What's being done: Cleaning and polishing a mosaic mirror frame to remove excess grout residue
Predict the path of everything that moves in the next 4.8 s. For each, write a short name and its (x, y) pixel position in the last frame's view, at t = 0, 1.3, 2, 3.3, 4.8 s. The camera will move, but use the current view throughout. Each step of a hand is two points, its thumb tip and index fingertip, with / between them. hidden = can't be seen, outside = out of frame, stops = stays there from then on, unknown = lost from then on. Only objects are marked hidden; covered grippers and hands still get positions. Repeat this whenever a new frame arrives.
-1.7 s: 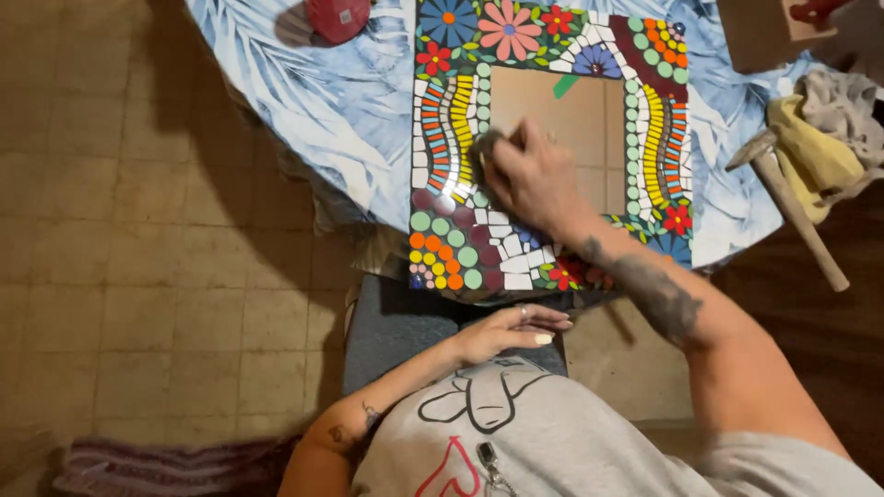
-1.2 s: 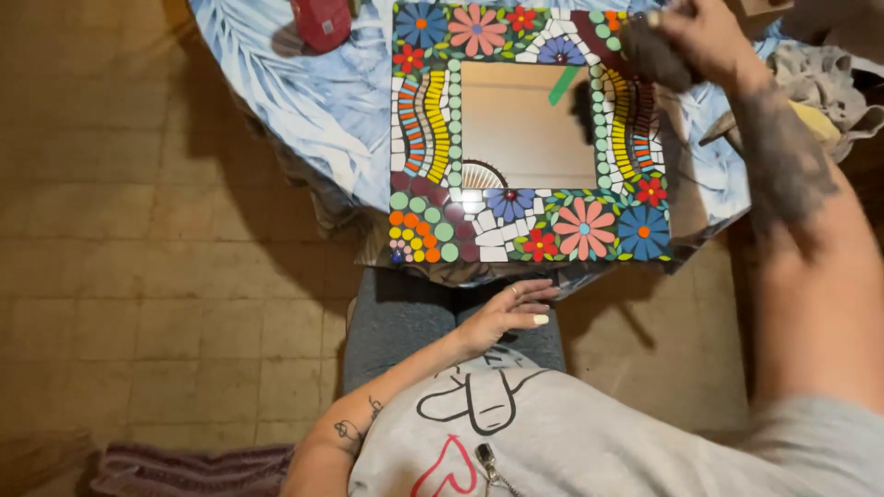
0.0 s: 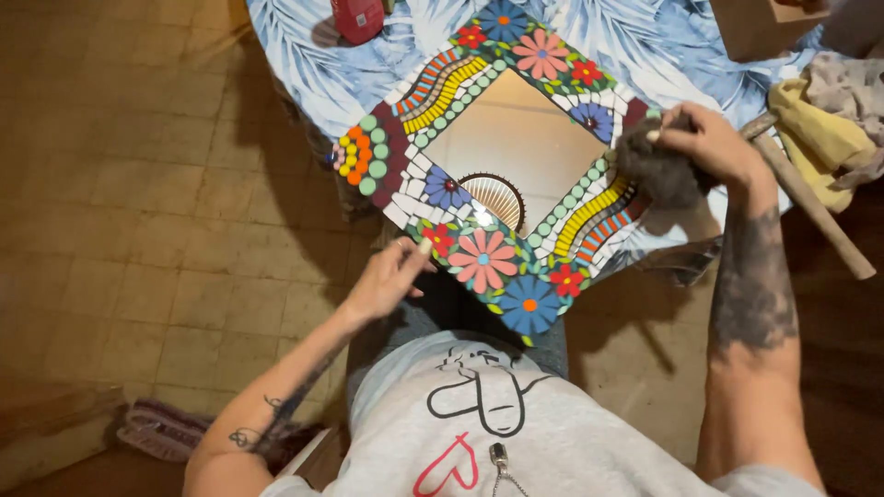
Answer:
square mirror with floral mosaic frame: (511, 156) (524, 138) (524, 138) (531, 147) (515, 129)
dark gray steel wool pad: (660, 163) (663, 232) (481, 221) (442, 224) (462, 230)
left hand: (425, 249)/(424, 261) (410, 172)/(372, 159) (355, 205)/(360, 218) (382, 228)/(387, 241) (351, 223)/(391, 233)
right hand: (660, 140)/(664, 129) (671, 229)/(695, 197) (478, 228)/(493, 238) (434, 235)/(440, 248) (457, 236)/(447, 226)

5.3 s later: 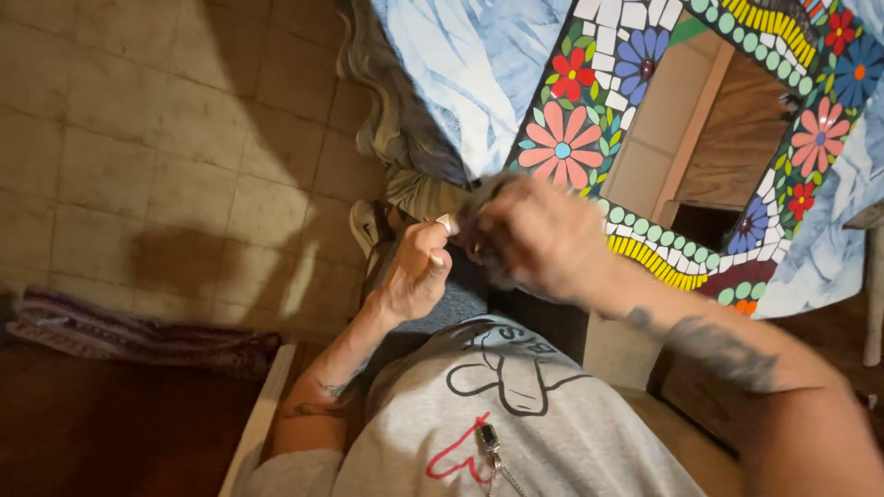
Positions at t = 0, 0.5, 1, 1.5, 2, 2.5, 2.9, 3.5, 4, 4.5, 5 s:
square mirror with floral mosaic frame: (702, 131) (708, 133) (699, 135) (703, 146) (710, 149) (692, 146) (692, 146) (692, 146) (667, 142) stops
dark gray steel wool pad: (486, 218) (498, 249) (517, 237) (520, 240) (525, 235) (659, 309) (516, 238) (581, 230) (710, 310) (671, 293) (646, 291)
left hand: (435, 251)/(472, 248) (448, 267)/(487, 234) (458, 274)/(487, 242) (464, 278)/(487, 242) (466, 272)/(491, 246) (348, 216)/(377, 196) (541, 308)/(532, 238) (547, 268)/(538, 231) (542, 239)/(555, 227) (589, 269)/(608, 263) (637, 295)/(634, 284)
right hand: (504, 216)/(497, 203) (510, 258)/(504, 245) (525, 255)/(509, 248) (529, 243)/(512, 245) (531, 221)/(527, 220) (665, 301)/(671, 285) (514, 249)/(507, 232) (573, 243)/(575, 219) (721, 299)/(740, 278) (674, 295)/(673, 282) (656, 302)/(645, 304)

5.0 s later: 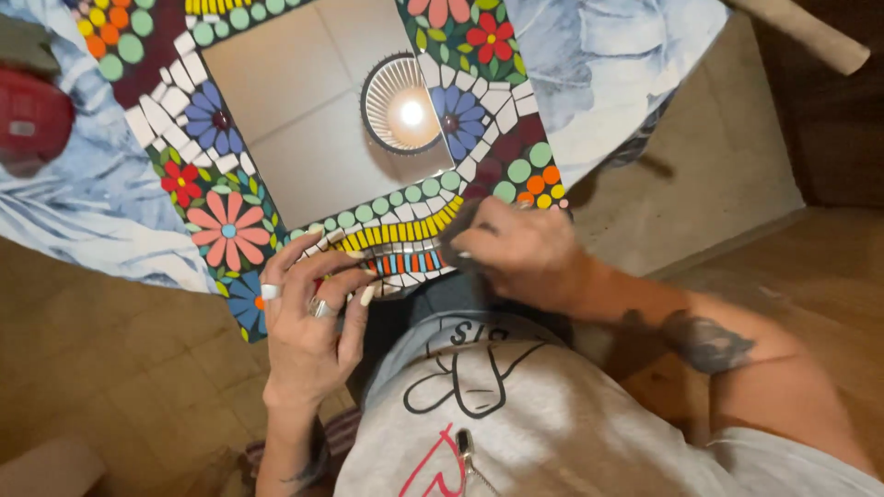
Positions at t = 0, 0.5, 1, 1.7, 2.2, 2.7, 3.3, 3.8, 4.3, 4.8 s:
dark gray steel wool pad: (463, 235) (500, 255) (409, 295) (540, 136) (552, 154) (569, 190) (508, 238) (506, 254) (487, 254) (468, 238)
left hand: (369, 286)/(368, 275) (426, 293)/(418, 233) (468, 378)/(359, 288) (551, 195)/(570, 129) (555, 182)/(565, 163) (567, 217)/(575, 199) (516, 257)/(520, 235) (519, 284)/(505, 268) (491, 298)/(495, 258) (489, 256)/(484, 239)
right hand: (484, 236)/(475, 246) (516, 241)/(499, 257) (441, 321)/(409, 252) (646, 223)/(625, 201) (652, 203)/(634, 192) (635, 202)/(620, 194) (619, 207)/(604, 201) (618, 211)/(602, 204) (605, 210)/(592, 203) (616, 204)/(601, 198)

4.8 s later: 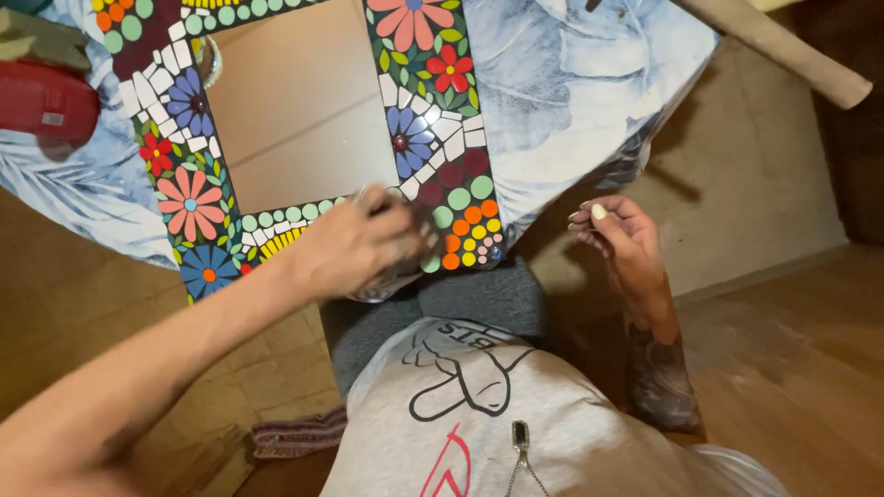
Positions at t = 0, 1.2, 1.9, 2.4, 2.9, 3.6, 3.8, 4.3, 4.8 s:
dark gray steel wool pad: (409, 232) (449, 260) (489, 245) (485, 242) (458, 226) (418, 245) (438, 151) (475, 249) (504, 256)
left hand: (425, 249)/(429, 234) (461, 261)/(467, 244) (486, 243)/(494, 233) (495, 238)/(496, 234) (463, 228)/(465, 220) (439, 241)/(443, 242) (449, 140)/(449, 136) (500, 240)/(491, 239) (496, 242)/(504, 236)
right hand: (601, 211)/(591, 204) (586, 198)/(585, 195) (590, 196)/(586, 194) (590, 177)/(551, 192) (552, 118)/(527, 140) (603, 110)/(537, 139) (606, 101)/(539, 129) (631, 111)/(572, 137) (636, 123)/(586, 146)

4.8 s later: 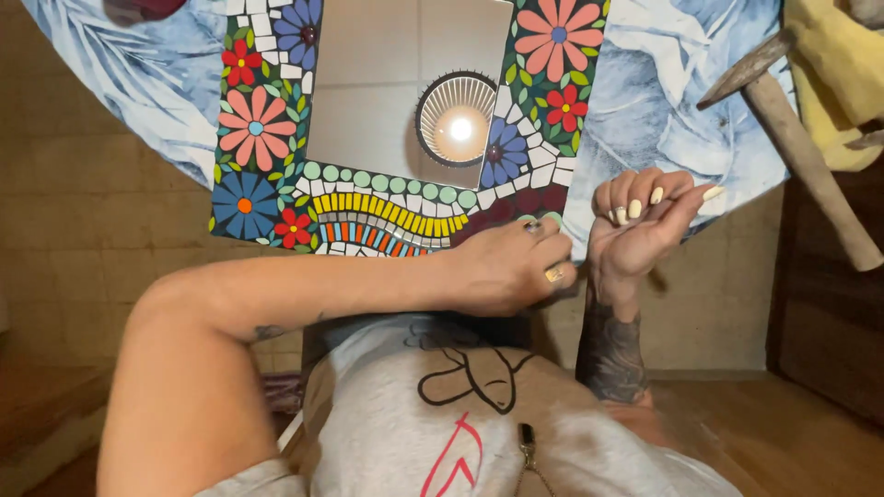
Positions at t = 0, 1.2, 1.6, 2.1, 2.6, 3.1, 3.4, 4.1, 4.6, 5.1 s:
square mirror with floral mosaic frame: (406, 86) (406, 86) (406, 86) (406, 86) (406, 86) (406, 86) (406, 86) (393, 67) (392, 52) (383, 55)
dark gray steel wool pad: (550, 273) (370, 240) (423, 261) (558, 252) (330, 246) (422, 308) (447, 286) (214, 194) (418, 227) outside
left hand: (545, 259)/(557, 255) (372, 248)/(378, 231) (417, 264)/(422, 251) (553, 266)/(572, 261) (326, 256)/(336, 236) (415, 322)/(423, 336) (431, 383)/(410, 351) (79, 174)/(101, 56) (134, 151)/(143, 45) (181, 132)/(157, 31)
right hand: (718, 193)/(661, 198) (714, 194)/(654, 211) (679, 180)/(625, 199) (685, 178)/(638, 187) (683, 177)/(640, 190) (456, 265)/(406, 255) (489, 262)/(471, 248) (213, 190)/(203, 171) (417, 223)/(422, 208) outside

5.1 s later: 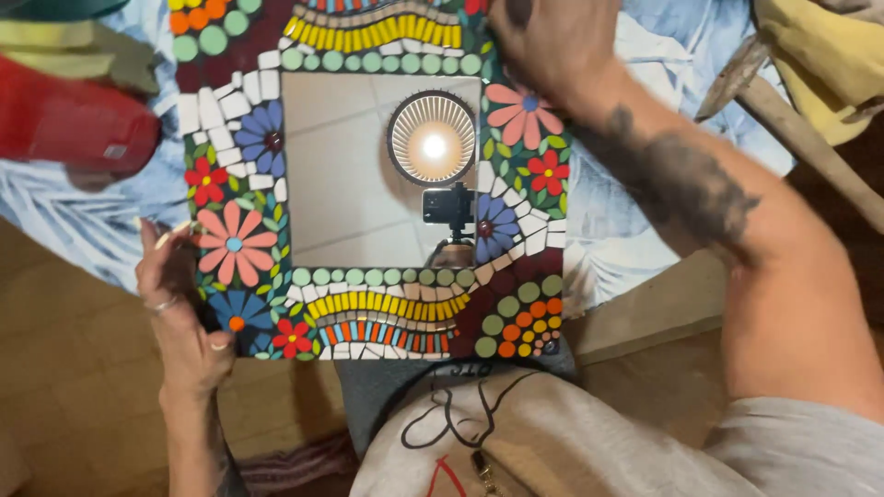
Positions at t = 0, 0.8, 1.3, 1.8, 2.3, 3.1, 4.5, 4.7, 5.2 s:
square mirror with floral mosaic frame: (384, 171) (387, 162) (388, 169) (389, 182) (407, 179) (407, 179) (426, 190) (419, 189) (420, 203)
dark gray steel wool pad: (514, 14) outside (543, 292) (499, 45) (492, 429) (560, 352) (323, 248) (391, 344) (544, 257)
left hand: (229, 336)/(175, 234) (251, 298)/(198, 213) (237, 318)/(180, 231) (232, 351)/(170, 268) (287, 415)/(231, 324) (562, 352)/(593, 343) (316, 282)/(323, 248) (376, 369)/(400, 346) (508, 266)/(533, 257)
right hand: (501, 22)/(515, 7) outside (525, 287)/(542, 271) (484, 48)/(508, 23) (492, 427)/(491, 401) (686, 432)/(623, 332) (693, 407)/(616, 340) (683, 407)/(600, 342) (700, 403)/(622, 342)

